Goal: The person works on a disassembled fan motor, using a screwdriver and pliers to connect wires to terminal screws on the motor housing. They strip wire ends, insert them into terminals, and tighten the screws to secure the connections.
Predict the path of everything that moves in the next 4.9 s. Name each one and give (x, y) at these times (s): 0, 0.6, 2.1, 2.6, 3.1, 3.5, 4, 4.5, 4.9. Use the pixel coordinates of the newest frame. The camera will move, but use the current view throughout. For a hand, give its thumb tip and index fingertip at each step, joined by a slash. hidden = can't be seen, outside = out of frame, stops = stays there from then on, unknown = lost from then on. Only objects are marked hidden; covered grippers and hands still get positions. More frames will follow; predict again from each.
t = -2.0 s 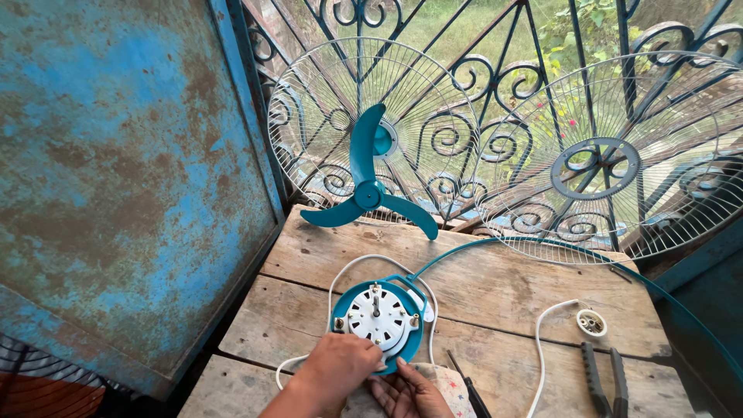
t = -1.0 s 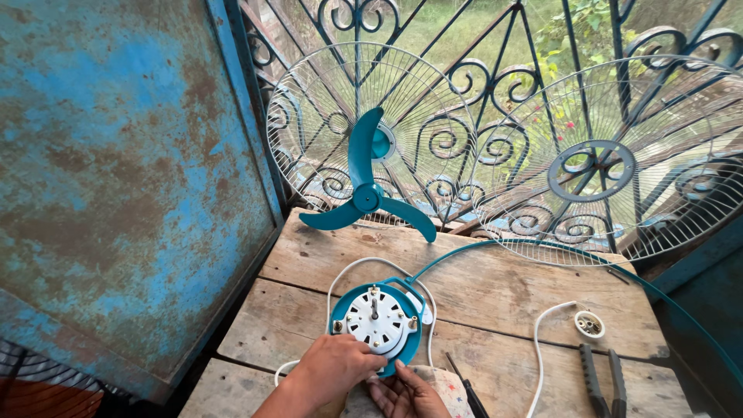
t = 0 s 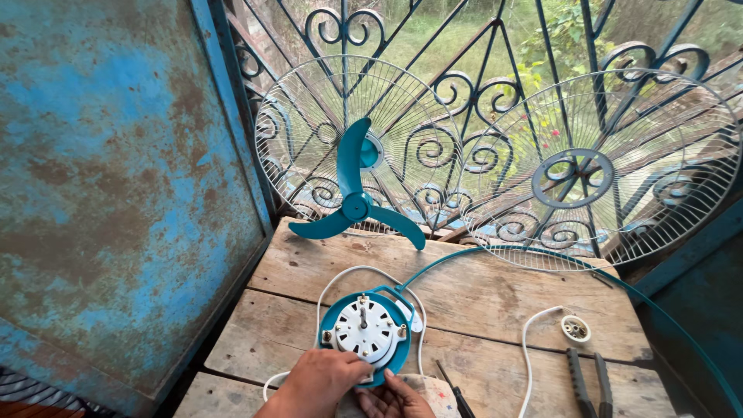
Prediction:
small metal bolt with nut: hidden hidden (370, 374) (368, 375) (379, 376) (387, 376) (403, 377) (416, 376) (423, 376)
left hand: (352, 390)/(364, 373) (367, 387)/(374, 370) (364, 390)/(363, 376) (365, 380)/(365, 369) (366, 380)/(360, 374) (383, 371)/(375, 365) (400, 374)/(398, 381) (412, 371)/(413, 378) (423, 370)/(426, 373)
right hand: (391, 371)/(375, 373) (392, 373)/(377, 373) (390, 376)/(376, 379) (403, 394)/(398, 390) (409, 390)/(406, 387) (412, 376)/(408, 373) (423, 381)/(415, 379) (436, 380)/(429, 376) (438, 379)/(430, 373)

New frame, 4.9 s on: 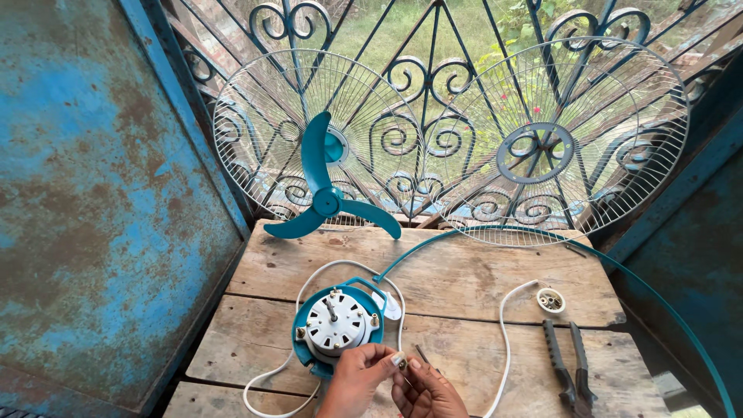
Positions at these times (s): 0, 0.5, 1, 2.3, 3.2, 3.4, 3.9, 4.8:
small metal bolt with nut: (401, 362) (401, 360) (405, 360) (404, 348) (424, 349) (439, 350) (528, 296) hidden
left hand: (397, 357)/(402, 359) (395, 365)/(396, 343) (399, 367)/(398, 347) (398, 352)/(398, 332) (414, 348)/(411, 328) (433, 349)/(424, 313) (478, 330)/(480, 312) (501, 321)/(503, 309)
right hand: (418, 364)/(410, 359) (417, 361)/(414, 354) (417, 357)/(412, 356) (418, 336)/(398, 363) (438, 349)/(423, 365) (454, 351)/(445, 361) (525, 303)/(530, 306) (510, 304)/(513, 303)

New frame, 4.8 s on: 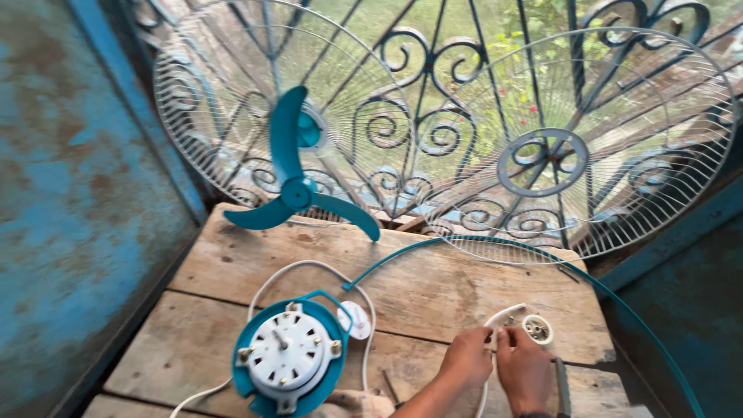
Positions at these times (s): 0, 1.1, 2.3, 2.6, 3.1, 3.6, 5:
left hand: (487, 349)/(491, 334) (346, 339)/(344, 339) (353, 340)/(349, 340) (358, 324)/(353, 319) (323, 348)/(341, 340) (286, 350)/(301, 345) (293, 342)/(289, 331)
right hand: (500, 331)/(503, 330) (364, 346)/(351, 352) (363, 344)/(349, 352) (352, 353)/(356, 338) (347, 346)/(352, 336) (346, 347)/(354, 340) (346, 339)/(346, 333)

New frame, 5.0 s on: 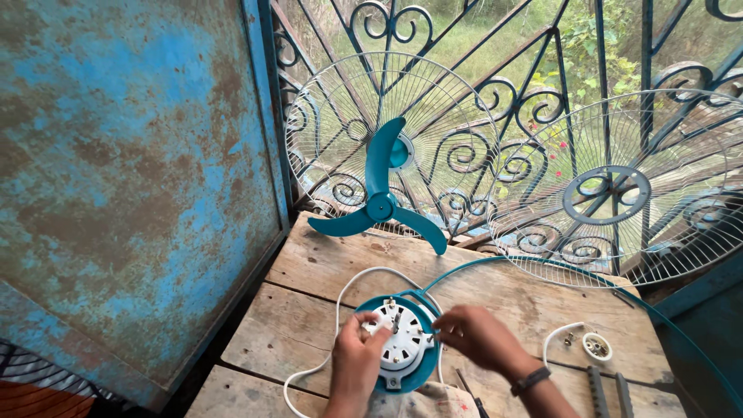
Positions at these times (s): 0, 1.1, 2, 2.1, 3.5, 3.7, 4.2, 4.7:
fan motor in teal housing: (395, 340) (394, 341) (395, 340) (396, 339) (396, 342) (400, 337) (400, 339) (379, 340)
left hand: (388, 331)/(378, 323) (423, 357)/(378, 319) (421, 358)/(372, 317) (422, 359)/(370, 312) (408, 379)/(371, 321) (409, 363)/(376, 319) (407, 359)/(373, 317) (358, 324)/(367, 310)
right hand: (436, 334)/(434, 328) (437, 345)/(432, 339) (427, 337)/(432, 334) (430, 338)/(430, 333) (429, 345)/(422, 335) (430, 343)/(427, 335) (434, 331)/(429, 332) (409, 327)/(408, 309)

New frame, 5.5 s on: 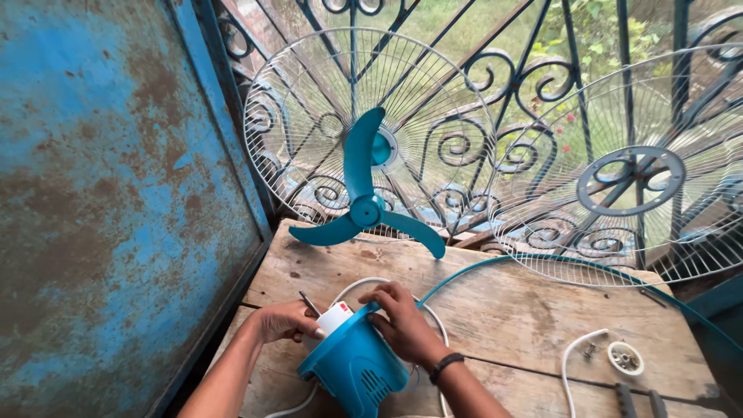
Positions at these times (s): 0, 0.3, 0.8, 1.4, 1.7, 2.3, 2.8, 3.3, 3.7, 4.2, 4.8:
fan motor in teal housing: (352, 358) (350, 354) (324, 340) (328, 334) (328, 333) (315, 335) (310, 337) (319, 338) (315, 345) (320, 348) (318, 352)
black screwdriver: outside outside outside outside outside outside outside outside outside (448, 383) (399, 332)
left hand: (318, 334)/(330, 328) (317, 311)/(305, 313) (334, 291)/(315, 282) (346, 282)/(318, 275) (346, 288)/(325, 276) (341, 308)/(331, 272) (337, 320)/(326, 280) (349, 318)/(306, 300) (346, 330)/(313, 305) stops
right hand: (371, 321)/(364, 303) (371, 315)/(368, 304) (359, 297)/(350, 292) (360, 293)/(347, 286) (365, 292)/(352, 293) (360, 320)/(358, 317) (353, 321)/(353, 320) (367, 337)/(361, 330) (362, 347)/(364, 342) (483, 407)/(487, 403) (421, 321)/(408, 323)

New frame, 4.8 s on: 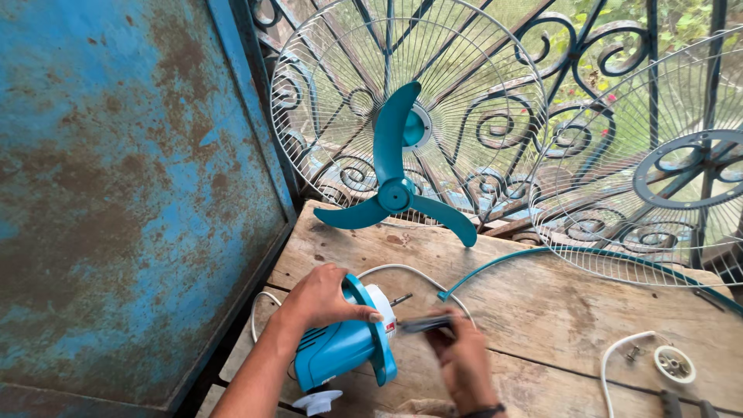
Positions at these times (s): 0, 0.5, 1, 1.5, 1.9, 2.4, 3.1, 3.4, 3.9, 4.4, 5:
fan motor in teal housing: (346, 340) (348, 341) (346, 342) (349, 342) (364, 334) (370, 329) (373, 333) (366, 338) (385, 327) (419, 273) (403, 321)
black screwdriver: (427, 323) (430, 320) (453, 303) (469, 332) (491, 360) (489, 369) (487, 385) (487, 385) (487, 385) (487, 385) hidden
left hand: (376, 324)/(341, 293) (376, 326)/(341, 293) (376, 327)/(341, 295) (380, 326)/(341, 291) (401, 303)/(351, 280) (409, 293)/(352, 277) (385, 277)/(331, 273) (349, 275)/(324, 307) (361, 267)/(349, 297) (365, 258)/(365, 247) (350, 324)/(350, 299)
right hand: (452, 313)/(438, 314) (461, 309)/(445, 306) (462, 293)/(450, 292) (481, 311)/(469, 317) (483, 366)/(503, 356) (409, 326)/(399, 313) (433, 334)/(423, 341) (425, 327)/(403, 344) (450, 305)/(435, 325) (487, 235)/(472, 236) (471, 326)/(466, 306)

